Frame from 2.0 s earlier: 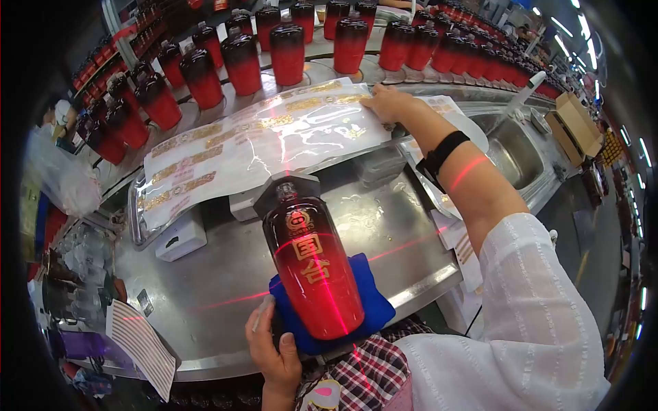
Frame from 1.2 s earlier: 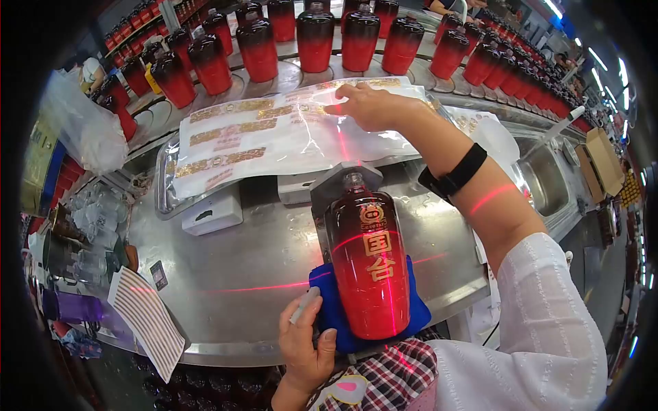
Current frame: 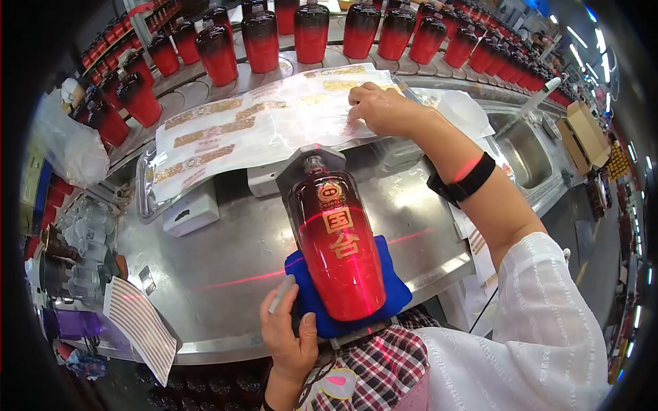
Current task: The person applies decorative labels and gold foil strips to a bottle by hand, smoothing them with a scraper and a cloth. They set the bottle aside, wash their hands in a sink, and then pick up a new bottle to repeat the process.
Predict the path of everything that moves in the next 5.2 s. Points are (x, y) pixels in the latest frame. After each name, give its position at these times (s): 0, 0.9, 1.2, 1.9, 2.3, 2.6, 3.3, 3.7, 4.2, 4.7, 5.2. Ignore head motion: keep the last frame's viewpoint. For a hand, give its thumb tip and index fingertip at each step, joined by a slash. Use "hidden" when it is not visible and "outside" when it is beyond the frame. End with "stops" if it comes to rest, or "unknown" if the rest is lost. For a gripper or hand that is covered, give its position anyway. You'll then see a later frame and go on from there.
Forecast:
small gold text decal: hidden hidden hidden hidden (358, 266) (360, 266) (357, 279) (355, 278) (359, 288) stops
left hand: (312, 312)/(294, 289) (315, 311)/(298, 288) (311, 317)/(294, 292) (301, 315)/(289, 289) (325, 276)/(299, 236) (338, 272)/(297, 233) (350, 288)/(301, 240) (351, 285)/(299, 239) (350, 293)/(303, 246) (359, 300)/(304, 245) (362, 286)/(302, 242)
right hand: (373, 118)/(352, 123) (389, 136)/(387, 134) (391, 134)/(390, 131) (395, 135)/(395, 132) (392, 277)/(382, 274) (400, 270)/(394, 256) (375, 285)/(387, 261) (373, 290)/(387, 261) (374, 295)/(390, 264) (375, 293)/(388, 262) (370, 282)/(384, 257)

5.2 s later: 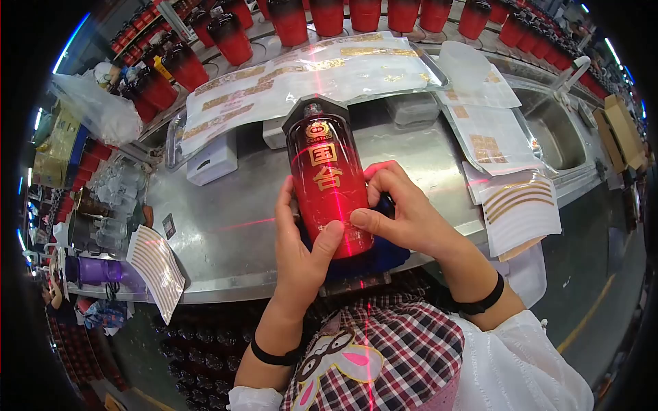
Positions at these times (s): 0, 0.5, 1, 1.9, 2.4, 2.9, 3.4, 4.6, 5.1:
green scraper: hidden hidden hidden hidden hidden hidden hidden (355, 264) (369, 262)
left hand: (339, 222)/(294, 180) (346, 230)/(292, 182) (337, 229)/(294, 182) (319, 230)/(294, 183) (312, 234)/(294, 184) (320, 234)/(296, 183) (329, 235)/(295, 182) (331, 267)/(312, 235) (325, 275)/(299, 244)
right hand: (352, 222)/(375, 202) (354, 237)/(377, 207) (356, 235)/(377, 206) (356, 235)/(377, 208) (357, 233)/(376, 208) (357, 234)/(376, 207) (398, 214)/(387, 179) (380, 271)/(357, 263) (371, 273)/(363, 254)

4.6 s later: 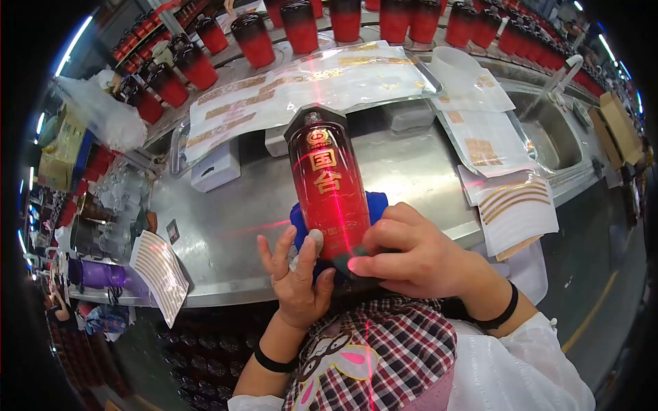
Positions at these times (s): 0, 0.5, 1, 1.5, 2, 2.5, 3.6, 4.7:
green scraper: (355, 262) (368, 259) (388, 226) (388, 226) (381, 231) (383, 231) hidden hidden
gold patterned band decal with round emblem: (374, 61) (374, 61) (374, 61) (374, 61) (374, 61) (374, 61) (374, 61) (292, 220)
left hand: (332, 267)/(314, 236) (326, 275)/(301, 244) (314, 250)/(285, 213) (316, 235)/(293, 198) (333, 270)/(321, 240) (337, 273)/(327, 237) (312, 266)/(295, 231) (279, 242)/(277, 235)
right hand: (379, 268)/(356, 260) (369, 269)/(362, 251) (383, 216)/(386, 209) (384, 217)/(387, 209) (375, 221)/(378, 212) (379, 221)/(380, 215) (413, 58)/(420, 52) (369, 218)/(377, 195)

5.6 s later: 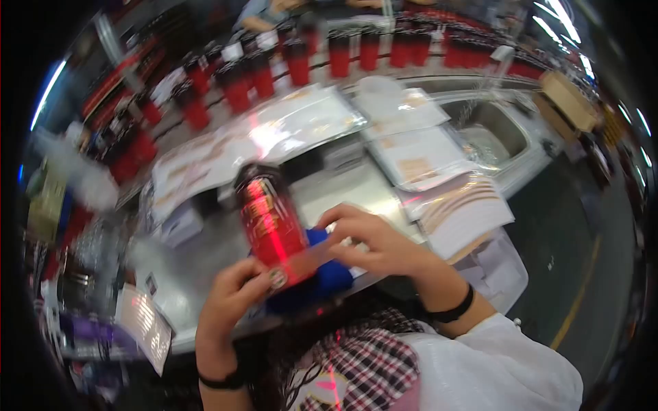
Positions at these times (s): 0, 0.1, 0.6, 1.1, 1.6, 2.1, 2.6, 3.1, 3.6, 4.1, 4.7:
gold patterned band decal with round emblem: (303, 263) (301, 266) (294, 243) (295, 241) (295, 243) (292, 243) (284, 246) (285, 247) (285, 244) (292, 242) (290, 243)
left hand: (268, 280)/(265, 284) (267, 281)/(266, 285) (254, 249)/(253, 254) (255, 243)/(250, 252) (255, 244)/(250, 253) (255, 242)/(249, 253) (257, 244)/(250, 251) (254, 246)/(248, 251) (283, 289)/(232, 248) (248, 250)/(244, 230) (296, 283)/(241, 252)
right hand: (334, 252)/(332, 249) (331, 249)/(334, 250) (328, 229)/(332, 232) (329, 226)/(332, 229) (328, 227)/(333, 232) (331, 222)/(326, 212) (303, 265)/(284, 234) (301, 265)/(283, 234) (302, 266)/(281, 229) (298, 272)/(279, 243) (299, 273)/(281, 243)

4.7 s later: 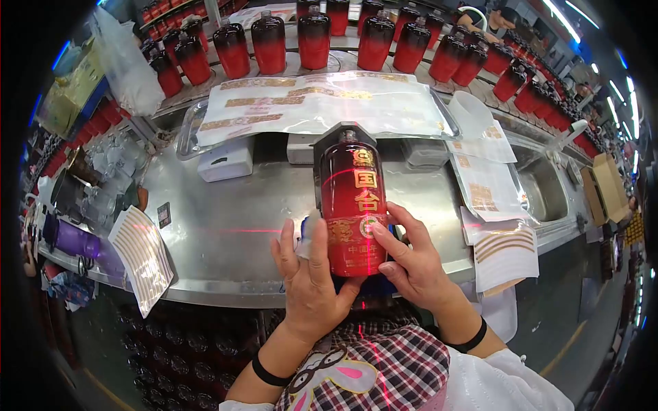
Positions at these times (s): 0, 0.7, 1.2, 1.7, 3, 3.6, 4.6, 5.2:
green scraper: hidden (399, 225) (402, 225) (405, 224) (415, 209) (387, 231) (380, 277) (408, 239)
left hand: (363, 274)/(320, 224) (370, 274)/(338, 215) (370, 271)/(349, 214) (370, 271)/(356, 213) (365, 269)/(368, 222) (357, 270)/(324, 212) (361, 270)/(308, 207) (362, 274)/(315, 204)
right hand: (377, 266)/(372, 229) (382, 270)/(385, 226) (388, 263)/(391, 224) (400, 246)/(396, 211) (406, 224)/(413, 203) (399, 255)/(401, 239) (384, 282)/(380, 258) (408, 234)/(406, 225)

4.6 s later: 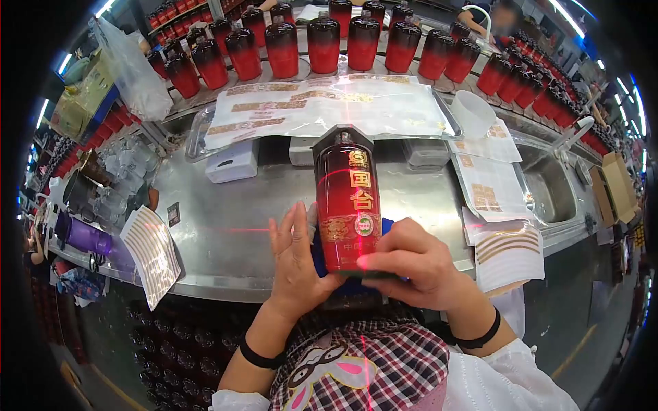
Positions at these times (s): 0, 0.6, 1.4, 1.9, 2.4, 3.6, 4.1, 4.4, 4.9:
red and black bottle with gold characters: (349, 203) (346, 205) (347, 206) (345, 207) (347, 206) (344, 206) (348, 208) (354, 207) (360, 212)
green scraper: (368, 273) (398, 237) (394, 236) (397, 238) (396, 241) (368, 235) (397, 235) (418, 237) hidden
left hand: (355, 267)/(302, 206) (354, 271)/(307, 203) (335, 236)/(306, 197) (314, 241)/(301, 206) (324, 214)/(319, 192) (359, 270)/(315, 214) (365, 270)/(348, 223) (360, 272)/(323, 217) (360, 270)/(319, 215)
right hand: (373, 278)/(366, 254) (397, 232)/(397, 223) (393, 224)/(396, 220) (397, 223)/(398, 219) (396, 224)/(396, 221) (362, 254)/(356, 233) (400, 219)/(400, 215) (422, 220)/(418, 216) (508, 256)/(502, 243)

